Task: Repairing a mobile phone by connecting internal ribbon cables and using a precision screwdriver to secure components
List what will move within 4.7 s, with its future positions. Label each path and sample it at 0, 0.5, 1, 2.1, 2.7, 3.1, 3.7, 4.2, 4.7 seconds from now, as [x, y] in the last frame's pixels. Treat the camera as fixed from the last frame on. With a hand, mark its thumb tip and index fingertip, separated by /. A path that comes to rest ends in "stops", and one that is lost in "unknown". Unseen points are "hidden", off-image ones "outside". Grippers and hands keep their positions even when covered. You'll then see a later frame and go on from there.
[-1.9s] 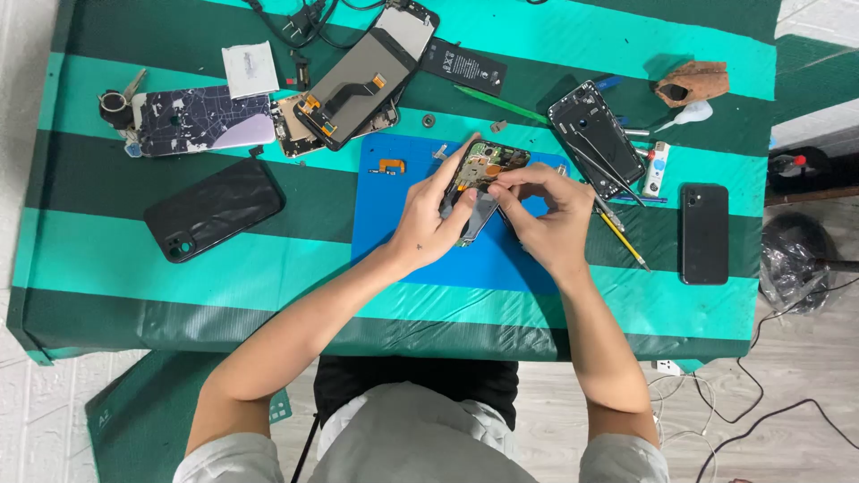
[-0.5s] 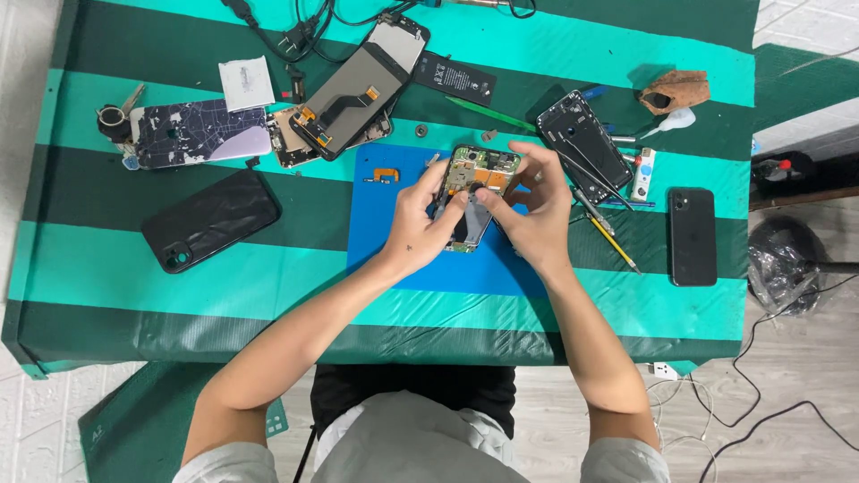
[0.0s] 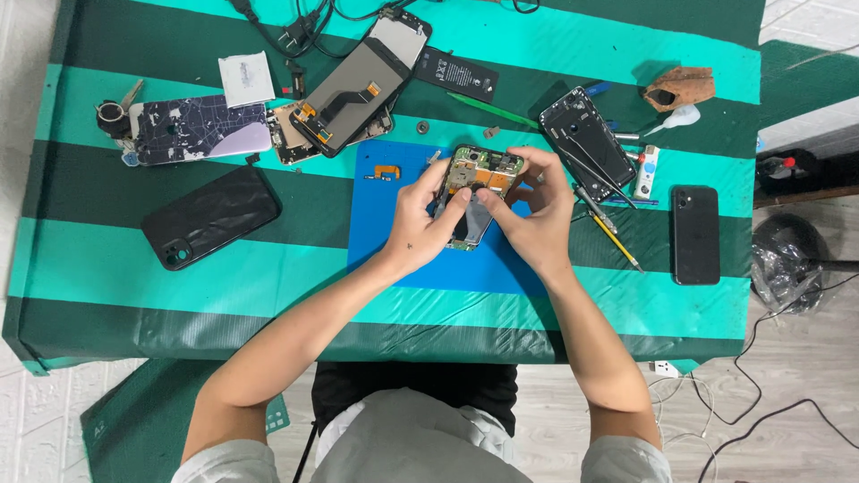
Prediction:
opened phone chassis with exposed circuit board: [476, 192] [474, 195] [470, 195] [465, 196] [343, 105] [336, 105] [348, 112] [369, 124] [447, 170]
small orange ribbon cable: [384, 172] [384, 172] [384, 172] [384, 172] hidden hidden hidden [441, 197] [501, 163]
left hand: [466, 190]/[471, 157] [462, 188]/[471, 163] [464, 186]/[470, 157] [461, 182]/[466, 162] [317, 97]/[293, 68] [313, 94]/[292, 69] [326, 101]/[306, 72] [352, 109]/[342, 84] [442, 165]/[423, 119]
right hand: [481, 189]/[511, 149] [476, 190]/[506, 149] [479, 188]/[507, 145] [481, 188]/[499, 147] [465, 192]/[464, 181] [397, 238]/[385, 200] [398, 238]/[392, 190] [447, 202]/[445, 199] [503, 168]/[541, 125]

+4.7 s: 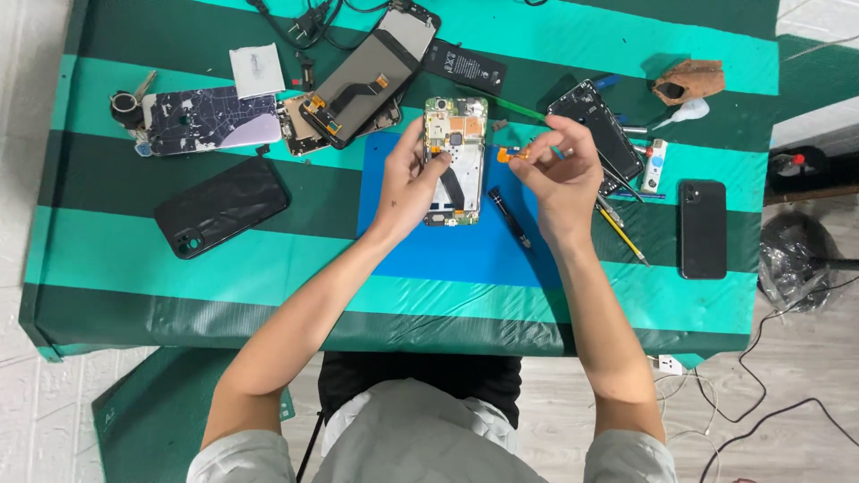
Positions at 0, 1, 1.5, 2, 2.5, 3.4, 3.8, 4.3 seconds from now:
opened phone chassis with exposed circuit board: [455, 161] [479, 171] [479, 170] [479, 173] [478, 173] [469, 173] [463, 168] [461, 168]
small orange ribbon cable: [509, 154] [480, 172] [478, 174] [476, 175] [474, 177] [468, 176] [463, 170] [454, 166]
left hand: [450, 156]/[431, 110] [465, 165]/[466, 123] [464, 161]/[466, 119] [465, 163]/[466, 122] [465, 162]/[469, 126] [454, 159]/[461, 130] [460, 161]/[452, 121] [470, 170]/[451, 121]
right hand: [510, 160]/[549, 116] [492, 177]/[484, 181] [483, 179]/[479, 186] [484, 180]/[474, 187] [477, 180]/[476, 190] [516, 178]/[488, 175] [513, 165]/[496, 163] [490, 168]/[483, 172]

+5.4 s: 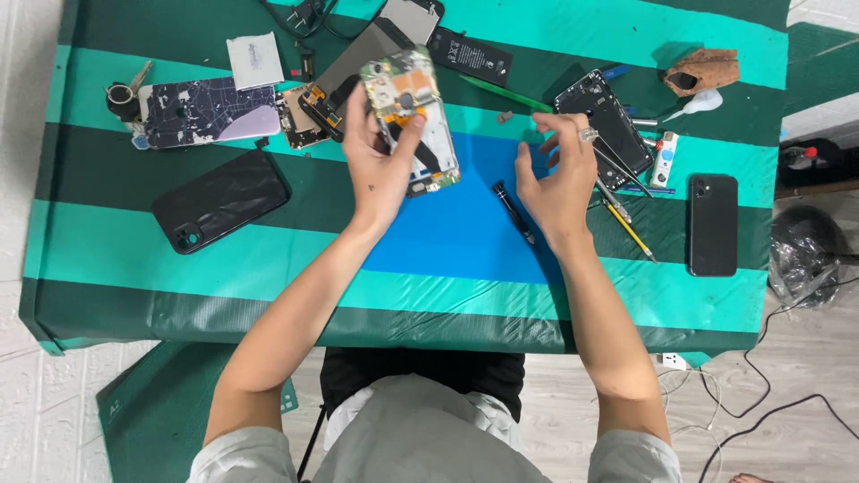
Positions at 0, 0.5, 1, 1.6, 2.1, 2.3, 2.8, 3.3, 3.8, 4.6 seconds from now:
opened phone chassis with exposed circuit board: [411, 121] [436, 141] [430, 144] [417, 133] [398, 63] [409, 19] outside outside outside [450, 3]
small orange ribbon cable: [401, 118] [428, 135] [424, 139] [409, 127] hidden hidden hidden hidden hidden hidden
left hand: [420, 117]/[377, 77] [438, 131]/[412, 88] [447, 141]/[404, 86] [426, 127]/[392, 83] [400, 53]/[355, 22] [400, 2]/outside outside outside outside outside
right hand: [527, 144]/[532, 122] [529, 143]/[549, 104] [567, 143]/[561, 122] [549, 141]/[543, 130] [399, 297]/[402, 269] [367, 340]/[393, 314] [407, 352]/[436, 306] [415, 353]/[435, 318] [417, 352]/[421, 352] [402, 344]/[428, 310]

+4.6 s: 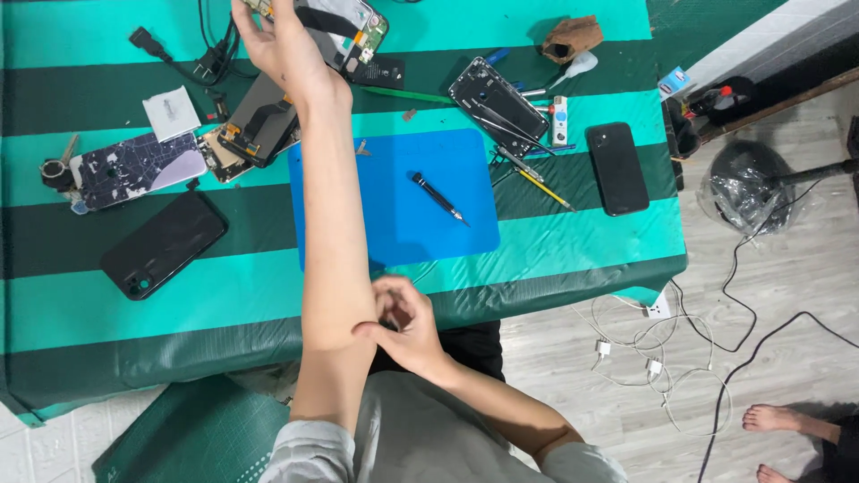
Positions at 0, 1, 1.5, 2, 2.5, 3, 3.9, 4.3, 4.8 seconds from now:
opened phone chassis with exposed circuit board: [329, 24] [227, 76] [309, 124] [296, 111] [260, 104] [208, 105] [405, 84] stops
small orange ribbon cable: hidden hidden [303, 119] [285, 103] [242, 96] [189, 94] [408, 75] stops
grey display panel with flex cable: [259, 121] [259, 121] [259, 121] [259, 121] [259, 121] [259, 121] [271, 101] [275, 101] [256, 90]
left hand: outside [203, 57]/[158, 48] [316, 123]/[259, 85] [271, 115]/[251, 76] [225, 115]/[213, 85] [160, 120]/[171, 85] [290, 138]/[234, 86] [293, 142]/[229, 91] [271, 123]/[192, 71]
right hand: [353, 327]/[371, 292] [357, 340]/[354, 343] [415, 116]/[401, 117] [410, 122]/[403, 125] [458, 94]/[444, 88] [436, 102]/[425, 98] [417, 115]/[418, 98] [414, 117]/[416, 98] [419, 114]/[421, 93]

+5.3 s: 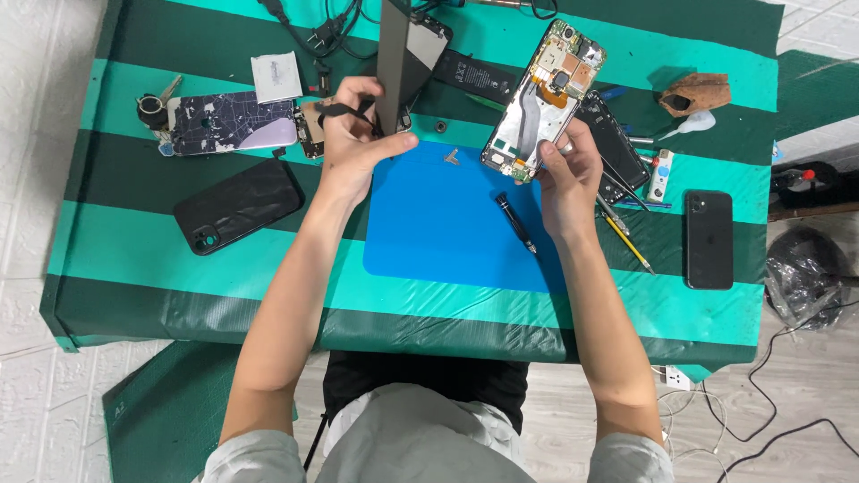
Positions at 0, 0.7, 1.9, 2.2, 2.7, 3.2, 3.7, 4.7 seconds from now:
opened phone chassis with exposed circuit board: [544, 102] [552, 102] [533, 107] [529, 106] [529, 106] [512, 114] [493, 129] [480, 136]
small orange ribbon cable: [552, 97] [561, 100] [541, 104] [535, 104] [534, 105] [512, 110] [496, 124] [482, 133]
grey display panel with flex cable: [392, 64] [450, 112] [466, 128] [465, 129] [468, 142] [462, 173] [458, 139] hidden
left hand: [415, 136]/[380, 97] [456, 172]/[442, 127] [471, 162]/[473, 173] [471, 161]/[472, 173] [475, 171]/[474, 186] [453, 162]/[475, 152] [453, 149]/[471, 135] [436, 139]/[462, 124]
right hand: [543, 146]/[549, 121] [552, 140]/[556, 115] [533, 150]/[542, 123] [528, 150]/[536, 121] [527, 151]/[537, 124] [505, 159]/[519, 131] [497, 171]/[507, 140] [487, 178]/[494, 149]

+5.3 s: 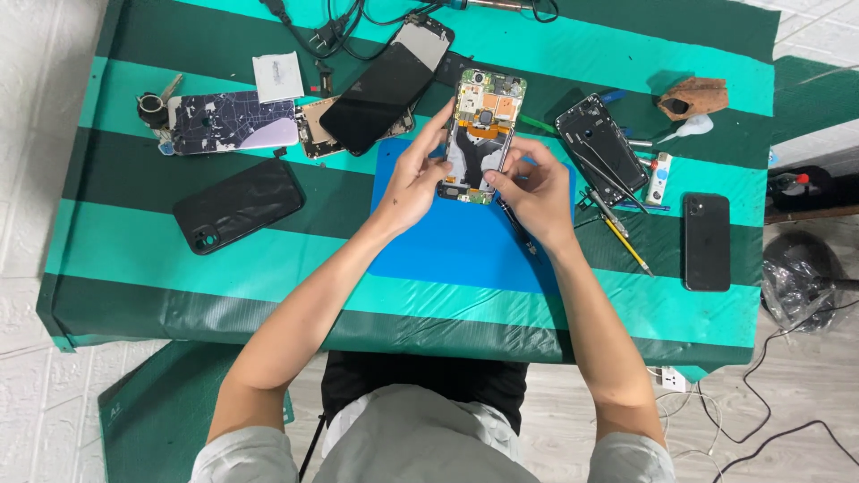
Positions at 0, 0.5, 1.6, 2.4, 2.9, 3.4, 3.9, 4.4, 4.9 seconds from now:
opened phone chassis with exposed circuit board: [482, 136] [480, 132] [485, 131] [478, 137] [486, 131] [465, 144] [454, 154] [464, 144] [459, 146]
small orange ribbon cable: [483, 131] [482, 126] [492, 124] [483, 132] [485, 131] [459, 153] [449, 164] [457, 150] [460, 155]
left hand: [450, 163]/[461, 100] [443, 166]/[449, 99] [454, 149]/[466, 113] [448, 148]/[452, 125] [453, 150]/[463, 129] [477, 175]/[445, 115] [470, 174]/[431, 123] [472, 172]/[464, 158] [460, 159]/[467, 149]
right hand: [487, 175]/[503, 142] [491, 170]/[512, 134] [492, 164]/[510, 132] [489, 171]/[503, 140] [494, 168]/[509, 143] [474, 180]/[488, 160] [467, 189]/[477, 171] stops

